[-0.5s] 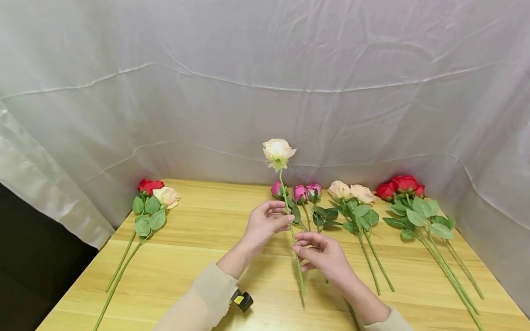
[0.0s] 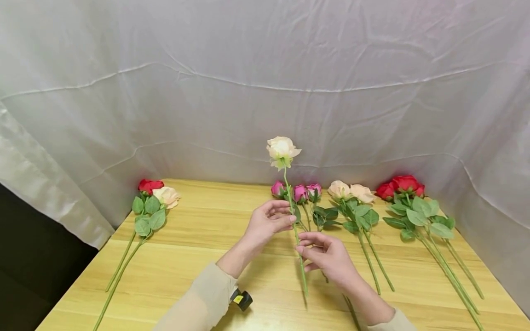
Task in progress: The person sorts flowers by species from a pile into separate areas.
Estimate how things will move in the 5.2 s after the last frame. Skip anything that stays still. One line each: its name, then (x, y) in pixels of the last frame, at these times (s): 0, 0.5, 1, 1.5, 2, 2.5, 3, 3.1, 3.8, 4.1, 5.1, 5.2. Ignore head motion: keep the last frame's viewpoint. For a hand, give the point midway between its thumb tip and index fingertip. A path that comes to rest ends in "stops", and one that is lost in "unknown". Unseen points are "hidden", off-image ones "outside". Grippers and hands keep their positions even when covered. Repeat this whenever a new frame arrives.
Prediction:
cream rose with bare stem: (291, 202) (308, 202) (337, 211) (369, 218) (375, 228) (362, 231) (365, 231) stops
peach rose with leaves: (144, 239) (144, 239) (144, 239) (144, 239) (144, 239) (144, 239) (144, 239) (146, 238) (144, 238) (146, 237) (164, 223) (170, 220)
left hand: (294, 211) (279, 210) (238, 209) (188, 207) (152, 214) (147, 225) (144, 236) (144, 239) (149, 236) (152, 235) (168, 214) (173, 210)
right hand: (299, 244) (317, 242) (346, 246) (376, 250) (383, 252) (378, 259) (377, 259) (377, 259) (379, 260) (379, 259) (377, 239) (374, 237)

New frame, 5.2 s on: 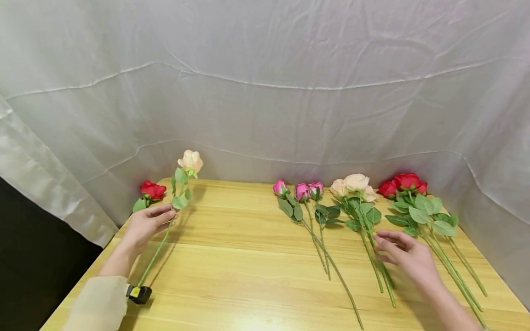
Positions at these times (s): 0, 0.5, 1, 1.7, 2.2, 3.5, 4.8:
peach rose with leaves: (173, 218) (207, 201) (240, 197) (277, 212) (281, 218) (314, 205) (399, 232)
left hand: (176, 209) (209, 193) (241, 192) (278, 212) (282, 215) (258, 203) (146, 206)
right hand: (376, 234) (349, 225) (312, 221) (281, 241) (283, 240) (319, 226) (399, 248)

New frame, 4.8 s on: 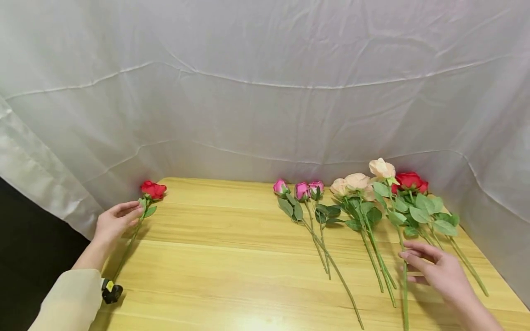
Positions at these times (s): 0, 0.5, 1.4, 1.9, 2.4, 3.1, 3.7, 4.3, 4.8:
peach rose with leaves: (399, 232) (397, 237) (389, 238) stops
red rose with leaves: (139, 225) (139, 225) (145, 226) (149, 224) (150, 222) (177, 207) (223, 202) (269, 206) (284, 208)
left hand: (146, 205) (142, 219) (146, 226) (151, 226) (154, 222) (180, 205) (226, 203) (271, 206) (286, 209)
right hand: (400, 248) (401, 250) (394, 250) (394, 250) (396, 246) (384, 224) (338, 219) (297, 230) (291, 237)

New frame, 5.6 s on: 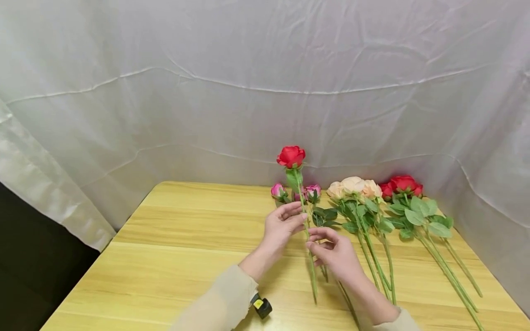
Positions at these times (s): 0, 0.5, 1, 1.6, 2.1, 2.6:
red rose with leaves: (303, 210) (338, 212) (381, 212) (436, 221) (439, 231) (442, 240)
left hand: (306, 209) (339, 208) (341, 222) (331, 240) stops
right hand: (309, 237) (344, 234) (390, 234) (448, 239) unknown

